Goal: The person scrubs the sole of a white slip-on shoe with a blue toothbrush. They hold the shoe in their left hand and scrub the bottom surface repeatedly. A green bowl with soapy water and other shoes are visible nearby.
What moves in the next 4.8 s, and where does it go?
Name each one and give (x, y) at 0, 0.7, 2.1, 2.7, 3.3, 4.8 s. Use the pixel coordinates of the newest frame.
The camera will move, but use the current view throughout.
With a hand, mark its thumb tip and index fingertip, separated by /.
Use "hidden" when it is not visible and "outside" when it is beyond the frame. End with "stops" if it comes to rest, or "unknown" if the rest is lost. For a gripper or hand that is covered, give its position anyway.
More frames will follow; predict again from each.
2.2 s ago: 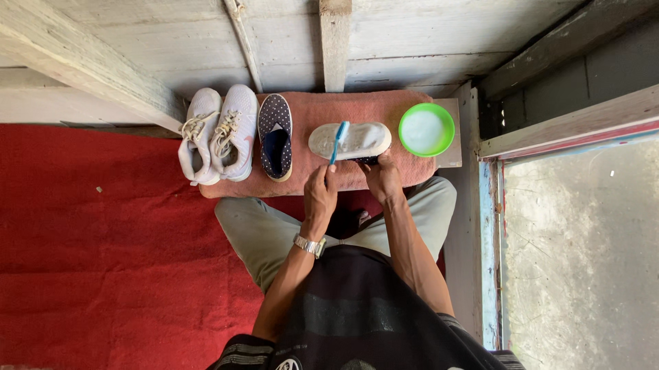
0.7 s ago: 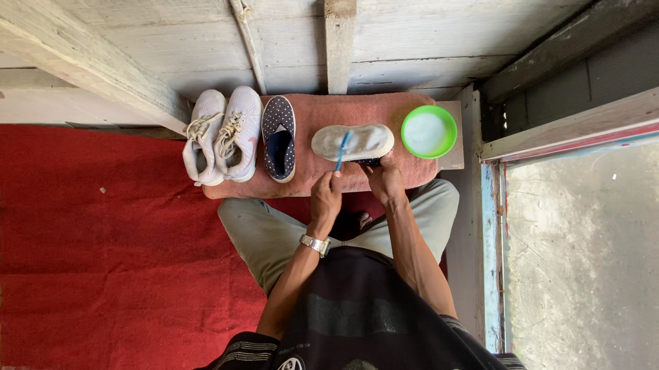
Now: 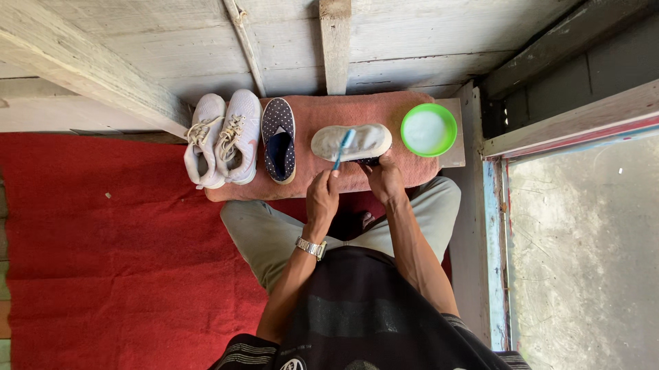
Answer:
blue toothbrush: (341, 151) (326, 152) (342, 153) (347, 149) (351, 145) (362, 141)
left hand: (334, 172)/(338, 176) (321, 171)/(326, 176) (335, 174)/(335, 172) (343, 173)/(345, 173) (346, 168)/(351, 169) (359, 164)/(366, 166)

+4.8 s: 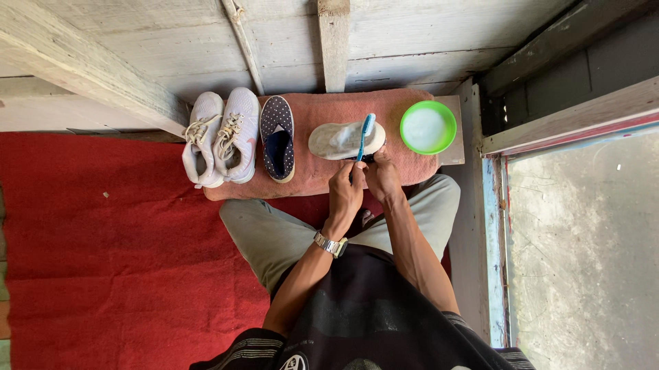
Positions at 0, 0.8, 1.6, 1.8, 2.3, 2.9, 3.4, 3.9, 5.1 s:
blue toothbrush: (362, 140) (362, 155) (333, 152) (351, 153) (349, 152) (358, 154) (358, 152) (358, 151) (350, 148)
left hand: (360, 163)/(366, 165) (358, 178)/(363, 177) (331, 173)/(338, 179) (347, 176)/(351, 180) (346, 175)/(348, 177) (354, 176)/(355, 172) (352, 175)/(353, 172) (352, 173)/(353, 170) (346, 172)/(345, 167)

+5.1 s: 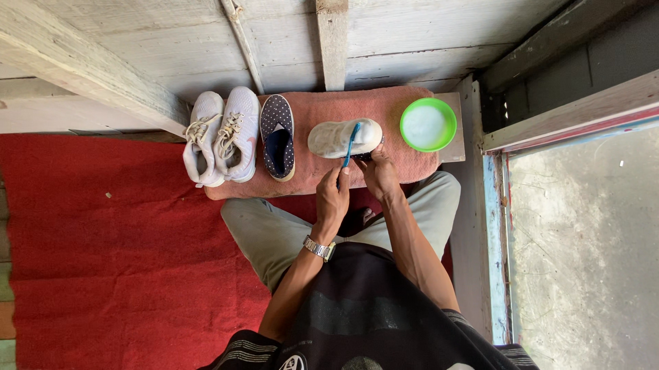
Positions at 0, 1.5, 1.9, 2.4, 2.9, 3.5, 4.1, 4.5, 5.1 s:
blue toothbrush: (350, 146) (334, 152) (330, 155) (334, 168) (328, 160) (321, 152) (320, 150) (328, 150) (319, 145)
navy polka-dot slip-on shoe with white sole: (345, 139) (359, 145) (359, 145) (359, 145) (359, 145) (361, 146) (359, 147) (358, 146) (354, 144)
left hand: (346, 170)/(345, 165) (330, 169)/(330, 169) (325, 170)/(333, 185) (325, 176)/(335, 193) (322, 175)/(322, 175) (319, 171)/(319, 172) (321, 169)/(320, 172) (326, 168)/(325, 167) (316, 161)/(318, 163)
right hand: (379, 142)/(368, 134) (389, 156)/(375, 147) (389, 158)/(377, 151) (387, 159)/(378, 150) (387, 160)/(378, 151) (388, 160)/(375, 152) (388, 160)/(375, 153) (388, 160)/(375, 153) (386, 157)/(373, 146)

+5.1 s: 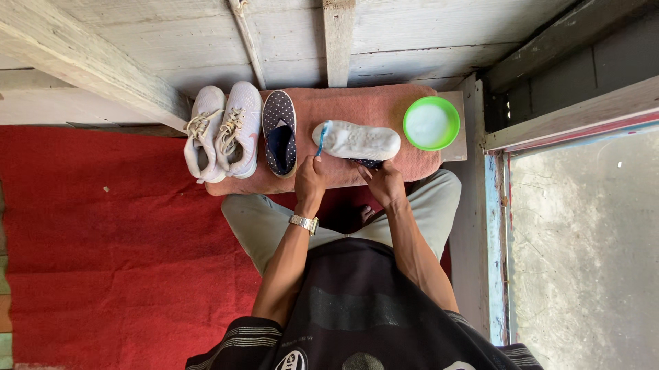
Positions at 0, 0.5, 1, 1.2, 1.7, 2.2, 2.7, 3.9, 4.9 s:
blue toothbrush: (321, 142) (316, 147) (319, 154) (310, 154) (315, 151) (328, 147) stops
left hand: (318, 158)/(320, 160) (314, 166)/(318, 168) (315, 172)/(318, 170) (309, 171)/(312, 169) (312, 168)/(314, 166) (323, 167)/(326, 164) stops
right hand: (388, 155)/(375, 144) (385, 148)/(373, 137) (383, 142)/(372, 133) (382, 143)/(373, 132) (383, 144)/(372, 134) stops

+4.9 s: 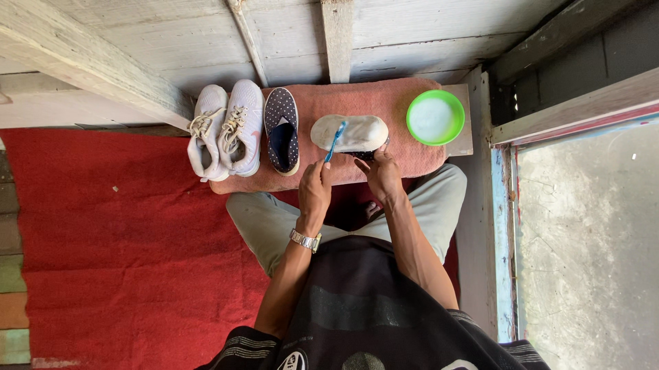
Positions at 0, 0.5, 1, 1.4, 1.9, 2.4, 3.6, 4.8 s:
blue toothbrush: (334, 144) (344, 145) (362, 144) (353, 145) (352, 144) (346, 146) (322, 146) (315, 152)
left hand: (329, 165)/(329, 161) (338, 166)/(339, 162) (352, 166)/(352, 161) (346, 166)/(347, 161) (343, 164)/(345, 159) (339, 164)/(340, 161) (321, 165)/(324, 162) (313, 169)/(322, 185)

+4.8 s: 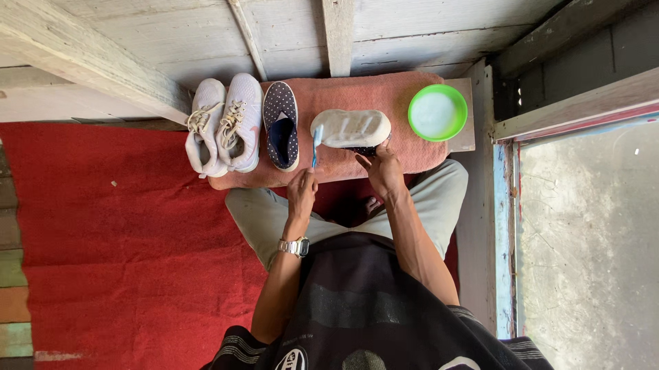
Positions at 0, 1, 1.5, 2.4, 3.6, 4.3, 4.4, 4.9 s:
blue toothbrush: (314, 149) (299, 151) (332, 141) (335, 139) (344, 141) (353, 143) (358, 142) (344, 130)
left hand: (312, 166)/(321, 182) (296, 167)/(307, 187) (327, 161)/(328, 159) (329, 160)/(329, 156) (336, 163)/(336, 156) (343, 164)/(342, 158) (349, 165)/(348, 158) (337, 149)/(347, 158)

